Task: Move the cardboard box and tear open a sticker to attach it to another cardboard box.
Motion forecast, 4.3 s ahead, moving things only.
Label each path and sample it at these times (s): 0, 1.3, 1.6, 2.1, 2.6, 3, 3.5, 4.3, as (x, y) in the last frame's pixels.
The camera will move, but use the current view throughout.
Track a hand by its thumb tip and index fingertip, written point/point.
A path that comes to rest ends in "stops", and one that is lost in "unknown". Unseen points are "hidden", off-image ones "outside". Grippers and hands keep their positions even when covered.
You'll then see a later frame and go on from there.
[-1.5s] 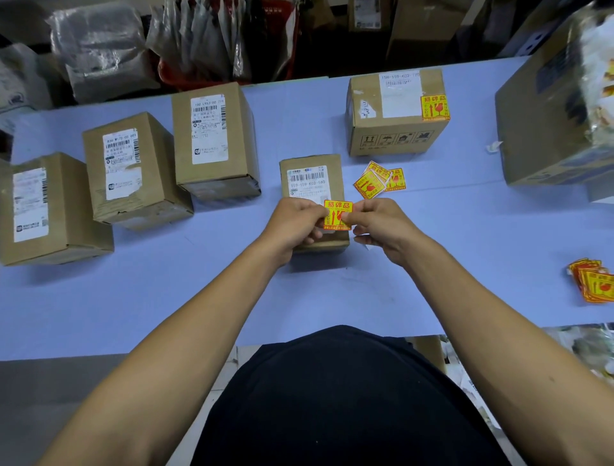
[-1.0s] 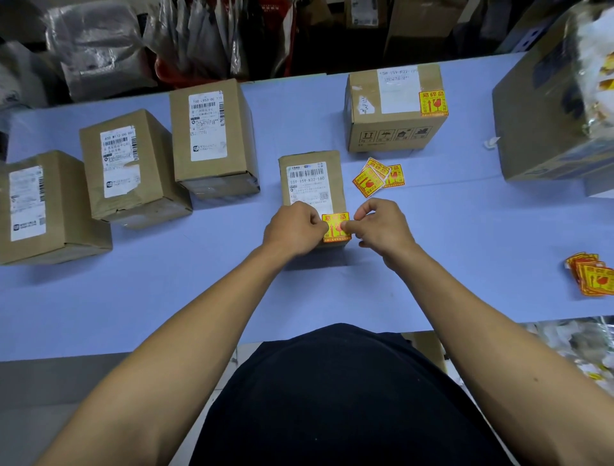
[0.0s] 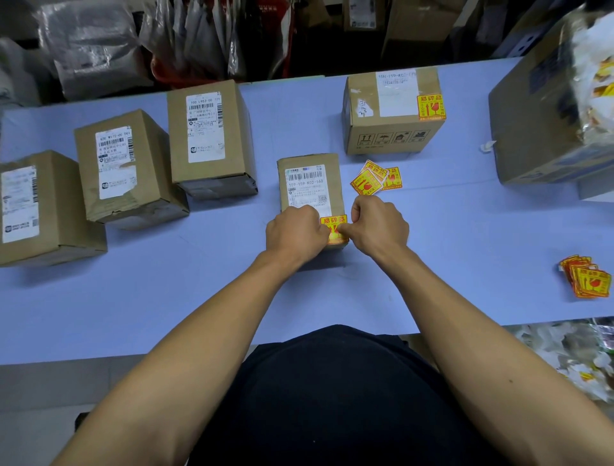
small narrow cardboard box: (311, 196) (312, 201) (306, 178) (292, 129) stops
yellow and red fragile sticker: (334, 229) (333, 233) (328, 211) (313, 159) (313, 159) (312, 151) stops
left hand: (317, 223)/(308, 231) (300, 185)/(292, 179) (293, 164)/(290, 159) (276, 111)/(277, 111) (278, 113)/(276, 113) (248, 118)/(242, 89) (197, 146)/(186, 119) (190, 141)/(180, 136)
right hand: (343, 227)/(360, 224) (328, 183)/(332, 174) (324, 159)/(321, 153) (308, 106)/(309, 108) (306, 108)/(307, 109) (303, 124)/(310, 98) (215, 142)/(220, 113) (215, 139)/(243, 117)

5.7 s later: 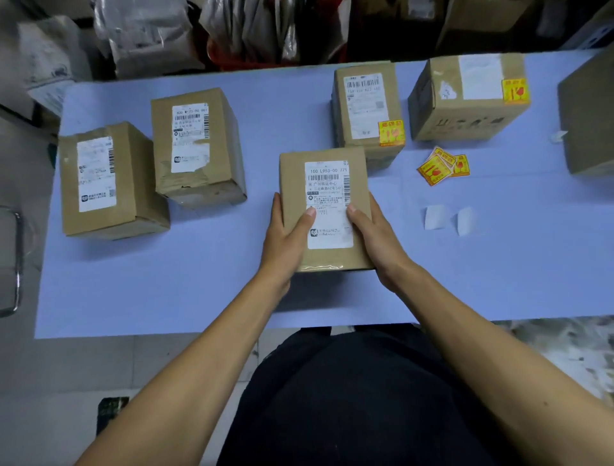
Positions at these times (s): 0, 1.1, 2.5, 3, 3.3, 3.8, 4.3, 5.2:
tall cardboard box with white label: (325, 209) (416, 215) stops
yellow and red fragile sticker: (434, 171) (434, 171) (433, 168) (401, 159) (399, 163) (406, 168) (434, 176) (409, 184)
left hand: (314, 210)/(285, 191) (426, 198)/(415, 161) (451, 163)/(452, 165) (414, 154)/(430, 156) (413, 160)/(429, 161) (423, 164)/(429, 164) (460, 172)/(458, 175) (403, 179)/(410, 182)
right hand: (347, 206)/(356, 191) (456, 187)/(452, 182) (454, 167)/(458, 175) (440, 152)/(443, 155) (436, 155)/(441, 161) (441, 163)/(447, 170) (453, 169)/(455, 179) (465, 219)/(463, 226)

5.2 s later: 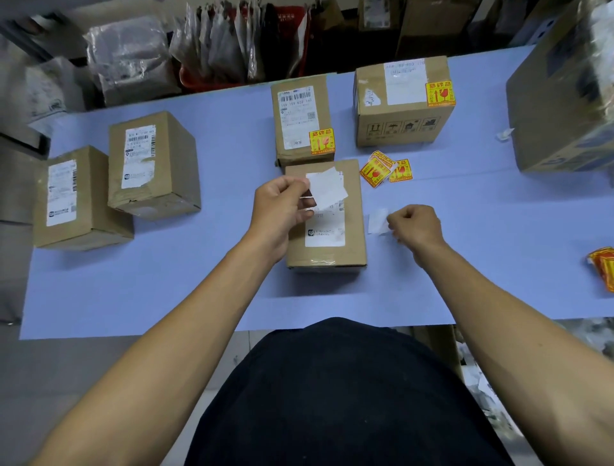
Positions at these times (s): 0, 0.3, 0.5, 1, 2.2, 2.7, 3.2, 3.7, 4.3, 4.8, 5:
tall cardboard box with white label: (325, 215) (325, 215) (325, 215) (325, 215) (325, 215) (325, 215) (325, 215) (325, 215) (312, 219) (224, 189) (211, 152)
yellow and red fragile sticker: (326, 188) (327, 196) (327, 196) (319, 196) (351, 249) (351, 251) (351, 251) (350, 249) (343, 259) (261, 222) (246, 182)
left hand: (305, 184)/(311, 187) (306, 190)/(311, 191) (306, 190)/(312, 191) (315, 192)/(319, 192) (335, 232)/(329, 242) (337, 237)/(328, 244) (332, 232)/(321, 199) (324, 230)/(304, 192) (299, 209)/(292, 203) (212, 181)/(213, 180) (197, 144)/(198, 144)
right hand: (394, 221)/(392, 227) (387, 229)/(396, 232) (382, 215)/(389, 215) (317, 198)/(323, 198) (360, 243)/(363, 248) (363, 247)/(362, 252) (360, 227)/(368, 227) (341, 243)/(358, 226) (338, 208)/(338, 205) (249, 174)/(257, 173) (232, 133)/(246, 144)

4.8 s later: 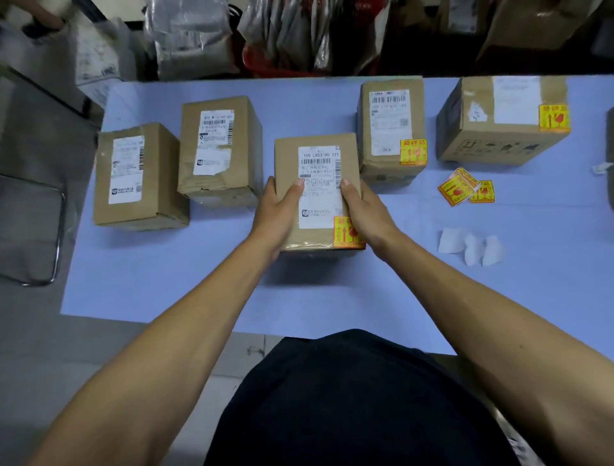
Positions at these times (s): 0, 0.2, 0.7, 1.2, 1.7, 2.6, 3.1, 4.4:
tall cardboard box with white label: (319, 193) (307, 151) (304, 123) (303, 127) stops
worn cardboard box with torn label: (220, 150) (220, 150) (220, 150) (220, 150) (220, 150) (224, 168) (223, 168) (396, 232)
yellow and red fragile sticker: (348, 233) (336, 187) (329, 154) stops
left hand: (302, 182)/(297, 179) (288, 139)/(284, 138) (286, 109)/(286, 115) (287, 114)/(282, 124) (208, 134)/(197, 107) (195, 160)/(190, 152) (190, 155)/(192, 150) (379, 223)/(375, 211)
right hand: (343, 179)/(341, 177) (330, 133)/(331, 144) (328, 107)/(330, 123) (322, 114)/(334, 127) (238, 124)/(245, 93) (216, 149)/(252, 133) (220, 147)/(245, 143) (421, 221)/(431, 206)

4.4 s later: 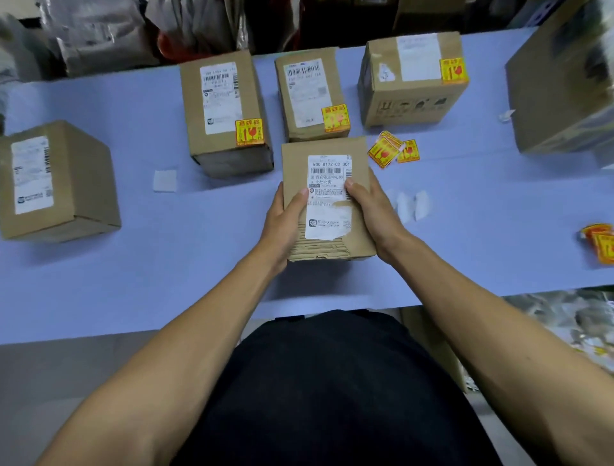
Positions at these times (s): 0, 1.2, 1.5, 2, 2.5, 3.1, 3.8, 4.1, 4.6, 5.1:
yellow and red fragile sticker: (383, 154) (384, 148) (389, 147) (389, 146) (369, 153) (307, 145) (307, 148) (311, 146) (346, 152) (350, 159)
left hand: (306, 191)/(304, 181) (361, 171)/(349, 138) (361, 170)/(348, 138) (361, 171)/(350, 139) (369, 142)/(374, 143) (323, 146)/(329, 141) (325, 151)/(328, 142) (329, 149)/(331, 140) (345, 152)/(350, 155) (345, 148)/(357, 153)
right hand: (343, 182)/(357, 169) (381, 156)/(394, 143) (384, 152)/(396, 144) (395, 143)/(396, 144) (374, 148)/(376, 151) (335, 140)/(333, 146) (337, 145)/(330, 154) (337, 144)/(336, 153) (351, 145)/(349, 155) (392, 157)/(390, 170)

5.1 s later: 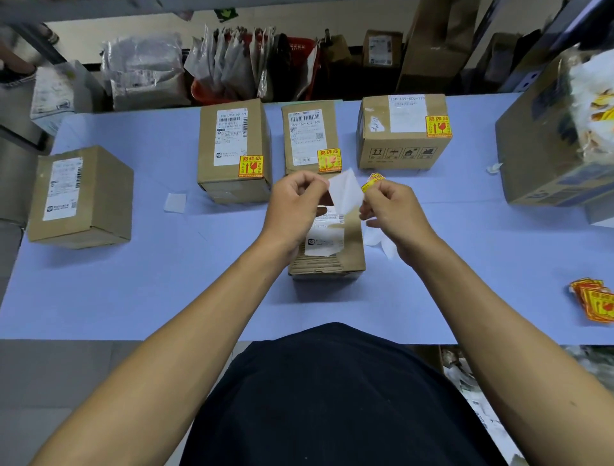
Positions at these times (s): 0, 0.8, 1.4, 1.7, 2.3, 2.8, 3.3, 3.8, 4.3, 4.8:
worn cardboard box with torn label: (326, 233) (326, 233) (326, 233) (326, 233) (326, 233) (326, 233) (326, 233) (323, 220) (324, 221) (285, 241)
yellow and red fragile sticker: (325, 195) (332, 208) (326, 211) (328, 223) (346, 249) (351, 257) (352, 257) (349, 256) (350, 258) (311, 281)
white sticker backing paper: (346, 191) hidden hidden hidden hidden (376, 233) stops
left hand: (323, 185)/(330, 190) (312, 201)/(317, 204) (304, 204)/(313, 208) (317, 222)/(315, 224) (333, 241)/(334, 249) (334, 249)/(334, 253) (329, 245)/(311, 216) (320, 241)/(288, 208) (312, 209)/(303, 207) (265, 228)/(265, 221)
right hand: (368, 196)/(364, 208) (376, 216)/(373, 214) (334, 209)/(337, 210) (339, 220)/(340, 222) (361, 245)/(359, 253) (364, 253)/(365, 262) (363, 244)/(370, 242) (337, 250)/(342, 252) (337, 208)/(339, 212) (300, 224)/(297, 225)

